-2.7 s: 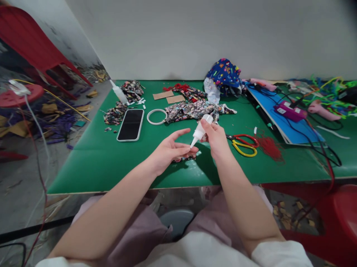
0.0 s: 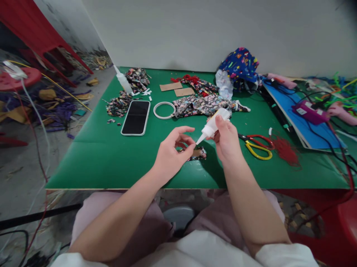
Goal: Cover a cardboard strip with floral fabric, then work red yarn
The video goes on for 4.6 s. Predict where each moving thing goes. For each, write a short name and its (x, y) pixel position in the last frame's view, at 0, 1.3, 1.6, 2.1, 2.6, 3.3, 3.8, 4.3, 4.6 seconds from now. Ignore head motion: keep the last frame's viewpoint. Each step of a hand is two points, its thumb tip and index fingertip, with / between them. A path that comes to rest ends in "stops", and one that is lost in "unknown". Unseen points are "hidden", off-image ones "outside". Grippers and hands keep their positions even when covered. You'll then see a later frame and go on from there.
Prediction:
left hand: (195, 146)/(193, 131) (194, 144)/(190, 126) (194, 145)/(189, 129) (193, 144)/(188, 129) (192, 144)/(187, 128) (193, 144)/(188, 133) (192, 142)/(190, 143) stops

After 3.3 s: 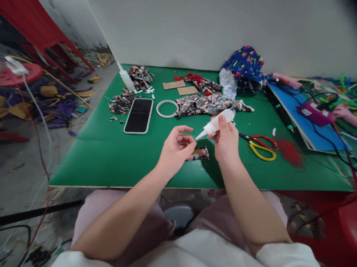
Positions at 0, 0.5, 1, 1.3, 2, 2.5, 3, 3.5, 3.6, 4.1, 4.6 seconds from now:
white glue bottle with yellow label: (218, 122) (218, 123) (217, 123) (217, 123) (216, 124) (215, 124) (213, 125) (213, 125) (213, 125) (220, 125) (236, 147)
left hand: (197, 144)/(192, 132) (196, 141)/(194, 142) (194, 141)/(192, 144) (196, 142)/(193, 144) (195, 142)/(195, 142) (194, 143)/(192, 143) (195, 142)/(196, 142) (193, 141)/(194, 141) (192, 142)/(193, 142) (195, 139)/(194, 140) (199, 148)/(200, 145)
right hand: (221, 115)/(214, 122) (222, 115)/(215, 121) (218, 117)/(214, 121) (221, 115)/(213, 121) (222, 115)/(213, 121) (217, 117)/(212, 122) (221, 114)/(209, 121) (219, 115)/(209, 122) (219, 115)/(209, 122) (225, 116)/(217, 121) (243, 133)/(220, 147)

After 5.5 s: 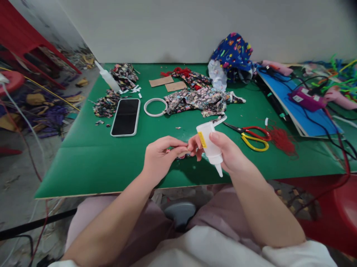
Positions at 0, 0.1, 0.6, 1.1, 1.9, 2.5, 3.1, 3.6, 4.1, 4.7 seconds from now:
white glue bottle with yellow label: (210, 145) (209, 146) (213, 138) (216, 132) (216, 133) (206, 138) (230, 127) (225, 129) (218, 130) (217, 129)
left hand: (187, 147)/(187, 148) (188, 148)/(186, 149) (184, 142)/(184, 144) (188, 148)/(183, 141) (187, 142)/(185, 140) (189, 147)/(187, 143) unknown
right hand: (209, 134)/(197, 148) (208, 137)/(197, 149) (213, 126)/(202, 139) (217, 116)/(208, 131) (216, 116)/(206, 130) (206, 122)/(198, 135) (232, 111)/(220, 125) (226, 116)/(218, 126) (219, 119)/(210, 128) (215, 122)/(213, 125)

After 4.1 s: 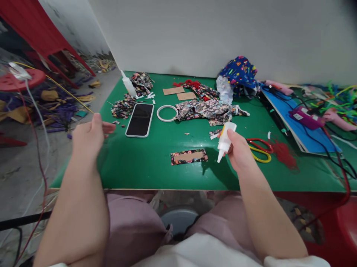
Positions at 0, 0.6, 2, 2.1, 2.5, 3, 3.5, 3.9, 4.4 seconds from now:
white glue bottle with yellow label: (226, 139) (225, 138) (215, 141) stops
left hand: (101, 118)/(114, 126) (119, 117)/(122, 119) (99, 115)/(98, 112) unknown
right hand: (228, 129)/(219, 136) (225, 131)/(222, 134) (209, 138)/(212, 142) stops

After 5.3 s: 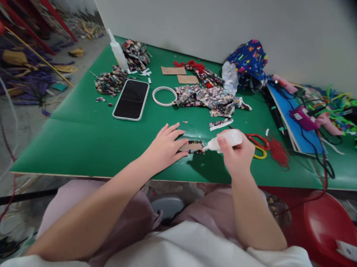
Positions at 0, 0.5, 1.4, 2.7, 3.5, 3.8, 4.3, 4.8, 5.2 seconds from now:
white glue bottle with yellow label: (225, 140) (217, 145) (215, 144) (216, 145) (214, 145) (215, 146) (216, 145) (215, 144) (215, 141)
right hand: (218, 137)/(220, 140) (207, 143)/(211, 146) (206, 143)/(210, 147) (205, 146)/(210, 147) (204, 146)/(210, 147) (205, 146)/(209, 147) (206, 146)/(210, 147) (206, 144)/(210, 144) (207, 142)/(211, 143)

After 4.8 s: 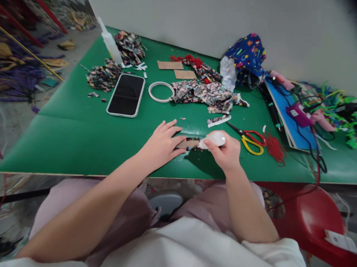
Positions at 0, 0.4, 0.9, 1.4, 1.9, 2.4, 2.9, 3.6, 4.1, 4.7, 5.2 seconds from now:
white glue bottle with yellow label: (213, 140) (213, 138) (213, 135) (217, 132) (223, 131) (215, 132) (213, 134) (212, 137) (213, 139) (215, 145) (215, 143)
right hand: (204, 141)/(208, 141) (204, 138)/(209, 140) (205, 134)/(208, 136) (212, 130)/(214, 130) (219, 126)/(217, 123) (208, 129)/(210, 133) (204, 132)/(209, 137) (203, 134)/(208, 139) (204, 137)/(208, 143) (205, 144)/(208, 145) (205, 142)/(209, 142)

